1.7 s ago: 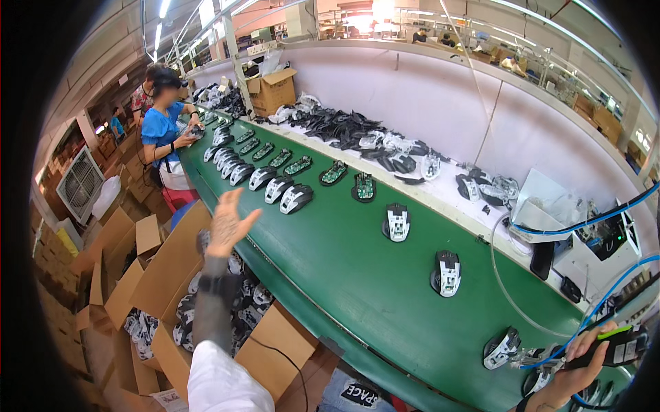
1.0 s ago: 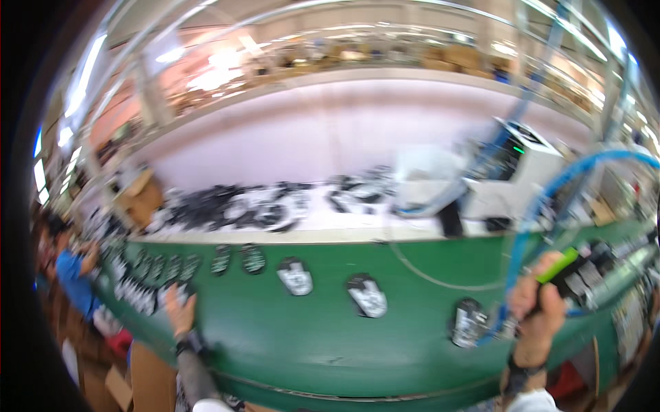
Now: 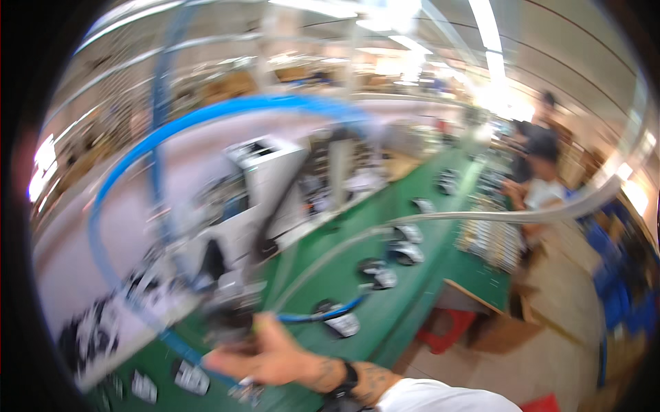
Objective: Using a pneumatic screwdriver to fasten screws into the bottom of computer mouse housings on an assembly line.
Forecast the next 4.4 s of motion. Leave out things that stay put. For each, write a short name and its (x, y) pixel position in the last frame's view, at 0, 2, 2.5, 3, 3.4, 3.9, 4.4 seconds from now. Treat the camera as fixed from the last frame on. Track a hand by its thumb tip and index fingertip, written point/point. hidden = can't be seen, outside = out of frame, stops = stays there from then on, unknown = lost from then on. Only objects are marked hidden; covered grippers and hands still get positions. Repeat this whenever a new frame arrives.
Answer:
black and green pneumatic screwdriver: (233, 324) (271, 308) (283, 311) (277, 315) (277, 316) (267, 320) (298, 289)
black and white computer mouse: (191, 377) (191, 377) (191, 377) (191, 377) (191, 377) (191, 377) (230, 356)
black and white computer mouse: hidden hidden hidden (95, 388) (96, 386) (112, 397) (112, 397)
right hand: (210, 367)/(205, 342) (260, 326)/(255, 320) (282, 308)/(274, 291) (277, 315)/(274, 293) (277, 317)/(278, 294) (269, 320)/(263, 294) (302, 272)/(279, 268)

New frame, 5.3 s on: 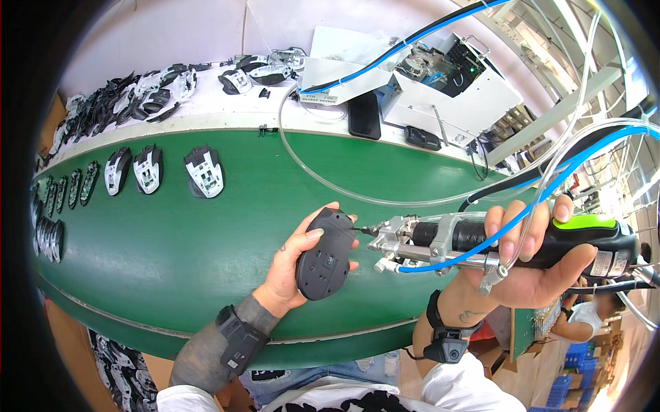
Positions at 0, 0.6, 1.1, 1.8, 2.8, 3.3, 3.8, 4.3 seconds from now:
black and green pneumatic screwdriver: (526, 242) (541, 261) (540, 263) (522, 303) (544, 314) (508, 322) (554, 286) (556, 279)
black and white computer mouse: (325, 254) (325, 260) (325, 269) (273, 236) (279, 238) (287, 251) (350, 258) (350, 258)
black and white computer mouse: (204, 171) (204, 171) (204, 171) (204, 171) (204, 171) (204, 171) (225, 172) (291, 252)
left hand: (316, 231)/(337, 205) (318, 235)/(337, 216) (321, 242)/(343, 220) (264, 213)/(284, 180) (274, 214)/(289, 189) (293, 228)/(303, 201) (251, 171)/(226, 151) (271, 217)/(308, 208)
right hand: (593, 257)/(567, 207) (605, 286)/(589, 228) (603, 288)/(586, 226) (600, 338)/(579, 260) (609, 348)/(606, 229) (582, 375)/(564, 277) (610, 301)/(569, 243) (614, 314)/(604, 245)

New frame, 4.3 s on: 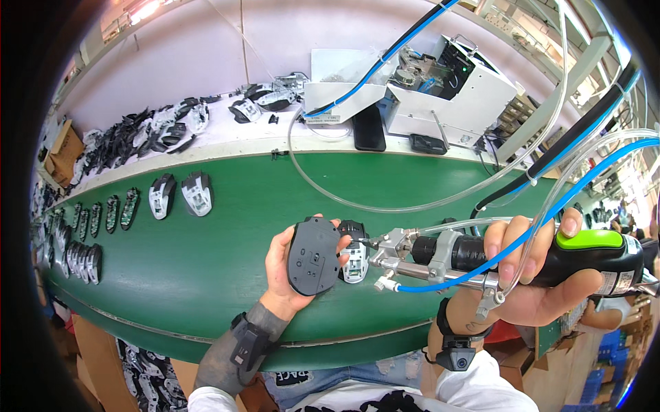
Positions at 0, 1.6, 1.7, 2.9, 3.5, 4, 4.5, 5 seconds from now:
black and green pneumatic screwdriver: (531, 255) (518, 265) (516, 265) (502, 294) (481, 305) (517, 284) (520, 265) (513, 259)
black and white computer mouse: (313, 255) (326, 281) (323, 281) (287, 250) (304, 259) (339, 281) stops
black and white computer mouse: (197, 194) (197, 194) (197, 194) (197, 194) (197, 194) (197, 194) (278, 240) (303, 267)
left hand: (294, 228)/(325, 218) (318, 251)/(339, 237) (318, 251)/(339, 237) (280, 224)/(292, 210) (298, 235)/(309, 218) (275, 189)/(244, 169) (273, 215)/(292, 198) (304, 247)/(326, 223)
right hand: (598, 285)/(573, 219) (592, 299)/(558, 225) (590, 300)/(556, 225) (580, 337)/(547, 247) (560, 352)/(527, 270) (584, 296)/(540, 244) (592, 283)/(563, 228) (571, 278)/(551, 226)

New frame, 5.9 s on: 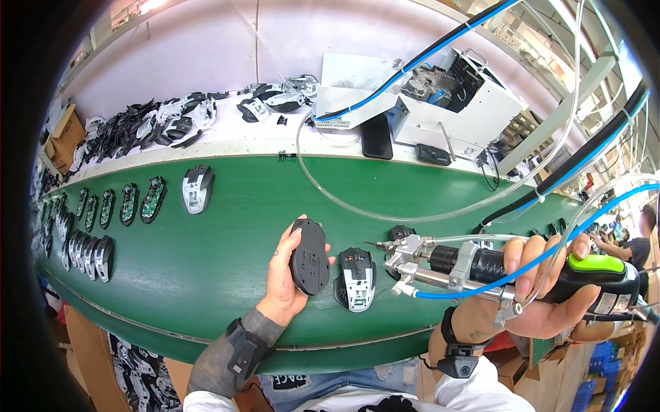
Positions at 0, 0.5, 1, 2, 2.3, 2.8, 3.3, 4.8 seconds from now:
black and green pneumatic screwdriver: (538, 273) (537, 277) (531, 278) (530, 302) (507, 314) (521, 271) (440, 181) (518, 273)
black and white computer mouse: (309, 256) (334, 279) (323, 266) (304, 252) (318, 260) (331, 264) hidden (384, 261)
black and white computer mouse: (197, 188) (197, 188) (197, 188) (197, 188) (197, 188) (197, 188) hidden (335, 284)
left hand: (295, 232)/(307, 219) (325, 256)/(343, 237) (322, 247)/(334, 228) (287, 228)/(297, 216) (300, 234)/(313, 220) (337, 246)/(322, 226) (249, 193)/(234, 173) (331, 262)/(345, 239)
right hand: (597, 297)/(584, 245) (593, 300)/(577, 245) (591, 302)/(575, 245) (592, 330)/(577, 258) (575, 350)/(565, 257) (563, 296)/(524, 243) (414, 212)/(429, 143) (576, 290)/(558, 242)

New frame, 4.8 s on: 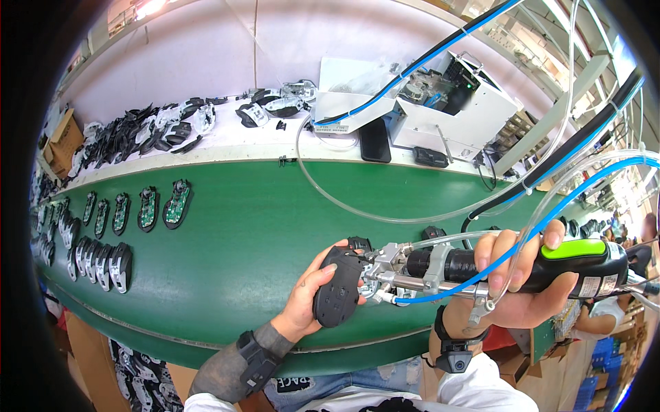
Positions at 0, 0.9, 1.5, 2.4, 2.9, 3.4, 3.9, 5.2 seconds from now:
black and green pneumatic screwdriver: (521, 268) (522, 262) (514, 289) (505, 306) (504, 311) (487, 290) (528, 253) (510, 239)
black and white computer mouse: (337, 286) (327, 277) (298, 257) (316, 266) (317, 272) (313, 266) (326, 268) (326, 268)
left hand: (332, 265)/(345, 242) (316, 261)/(332, 232) (286, 238)/(297, 215) (308, 245)/(315, 227) (308, 250)/(317, 229) (328, 252)/(320, 233) (267, 260)/(251, 232) (207, 210)/(194, 185)
right hand: (579, 282)/(559, 236) (580, 276)/(557, 230) (579, 309)/(555, 251) (573, 332)/(558, 248) (572, 338)/(558, 257) (541, 312)/(507, 252) (536, 253)/(509, 208) (490, 227)/(489, 197)

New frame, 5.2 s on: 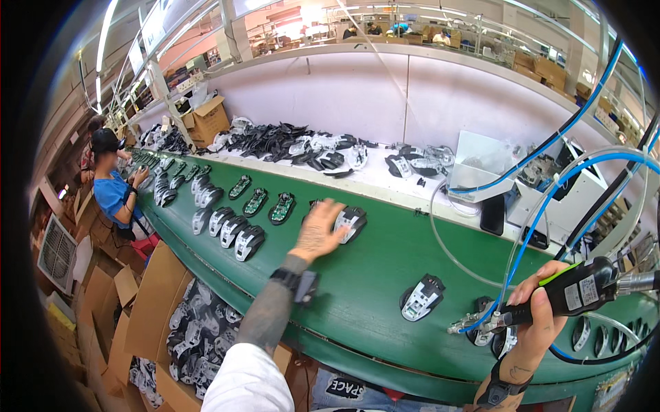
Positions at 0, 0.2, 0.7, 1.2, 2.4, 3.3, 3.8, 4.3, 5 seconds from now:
black and green pneumatic screwdriver: (552, 299) (553, 300) (554, 298) (551, 302) (542, 303) (536, 301) (526, 274) (525, 258) (548, 314)
black and white computer mouse: (350, 224) (350, 224) (350, 224) (350, 224) (350, 224) (350, 224) (369, 233) (414, 258) (430, 296)
black and white mouse top shell: (249, 242) (253, 240) (323, 211) (322, 219) stops
black and white mouse top shell: (220, 220) (220, 220) (220, 220) (220, 220) (229, 219) (260, 195) (324, 221) stops
left hand: (345, 229)/(340, 206) (262, 243)/(251, 228) (334, 214)/(324, 199) (302, 206)/(294, 193) (239, 224)/(228, 211) (271, 207)/(266, 194) (364, 223)/(361, 204) (391, 253)/(394, 236) (424, 285)/(441, 275)
right hand: (538, 286)/(547, 268) (537, 290)/(545, 269) (533, 291)/(544, 269) (535, 293)/(545, 272) (532, 292)/(542, 272) (531, 298)/(538, 276) (496, 264)/(513, 248) (504, 261)/(521, 237) (582, 328)/(575, 294)

